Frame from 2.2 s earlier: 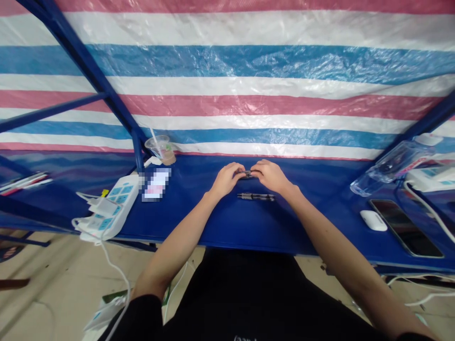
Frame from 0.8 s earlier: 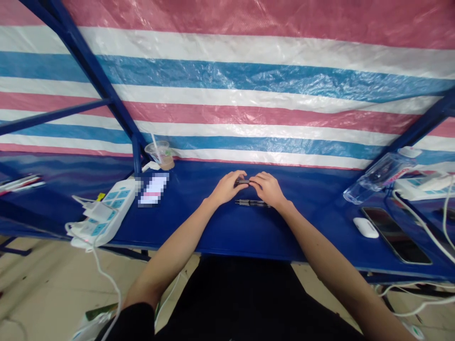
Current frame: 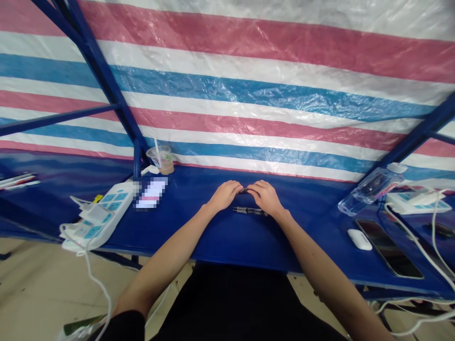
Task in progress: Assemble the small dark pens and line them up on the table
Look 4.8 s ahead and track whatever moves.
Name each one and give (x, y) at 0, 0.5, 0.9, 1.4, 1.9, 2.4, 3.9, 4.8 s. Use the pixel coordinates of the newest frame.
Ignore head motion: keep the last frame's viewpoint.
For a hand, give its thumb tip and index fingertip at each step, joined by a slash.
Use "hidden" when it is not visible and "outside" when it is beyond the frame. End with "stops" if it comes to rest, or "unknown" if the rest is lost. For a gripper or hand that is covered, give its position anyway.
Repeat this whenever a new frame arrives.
small dark pen: (245, 189) (246, 184) (246, 189) (245, 190) (245, 188) (246, 188) (249, 180) (252, 181)
left hand: (242, 186)/(242, 192) (238, 182)/(239, 185) (244, 189)/(245, 191) (246, 193)/(247, 189) (242, 187)/(242, 191) (242, 185)/(240, 193) (237, 179)/(238, 180) (240, 182)/(241, 186)
right hand: (249, 189)/(245, 189) (258, 183)/(254, 185) (249, 190)/(247, 190) (248, 191)/(246, 193) (251, 189)/(251, 191) (252, 189)/(252, 190) (268, 171)/(256, 180) (273, 168)/(263, 178)

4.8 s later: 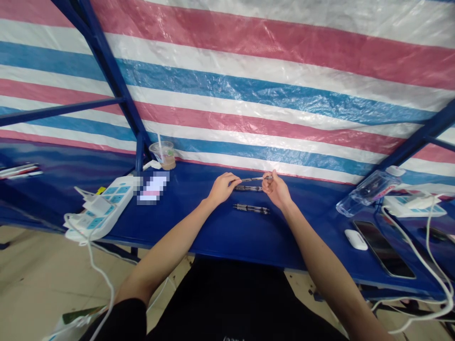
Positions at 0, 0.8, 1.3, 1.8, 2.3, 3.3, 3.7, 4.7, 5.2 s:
small dark pen: (253, 179) (247, 186) (247, 188) (250, 188) (250, 188) hidden hidden hidden hidden
small dark pen: (250, 207) (250, 207) (250, 207) (250, 207) (251, 205) (246, 190) (247, 187) (247, 186) (247, 183)
left hand: (241, 180)/(242, 183) (241, 184)/(240, 185) (240, 191)/(242, 183) (247, 207)/(247, 205) (248, 203)/(246, 202) (246, 189)/(246, 190) (244, 187)/(246, 188) (243, 185)/(243, 182) (243, 184)/(243, 180)
right hand: (274, 167)/(264, 177) (254, 186)/(253, 189) (253, 192)/(251, 185) (257, 184)/(256, 180) (256, 183)/(254, 181) (247, 192)/(246, 191) (251, 188)/(247, 190) (254, 186)/(248, 185) (253, 185)/(248, 185)

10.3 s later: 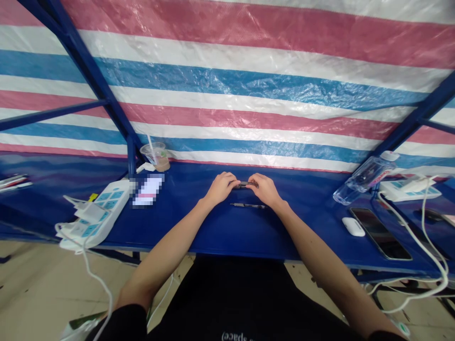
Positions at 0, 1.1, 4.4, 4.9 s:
small dark pen: (243, 183) (248, 174) (252, 165) (251, 166)
right hand: (247, 184)/(248, 185) (267, 161)/(256, 172) (260, 170)/(258, 168) (260, 172)/(257, 169)

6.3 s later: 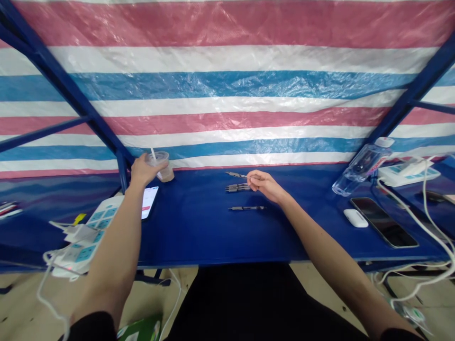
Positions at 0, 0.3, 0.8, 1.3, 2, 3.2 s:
clear plastic cup with straw: (168, 170) (160, 169) stops
right hand: (250, 180)/(248, 178) (249, 179)/(248, 178) (249, 179)/(247, 178) (257, 165)/(247, 176) (256, 168)/(248, 176) (244, 183)/(246, 188)

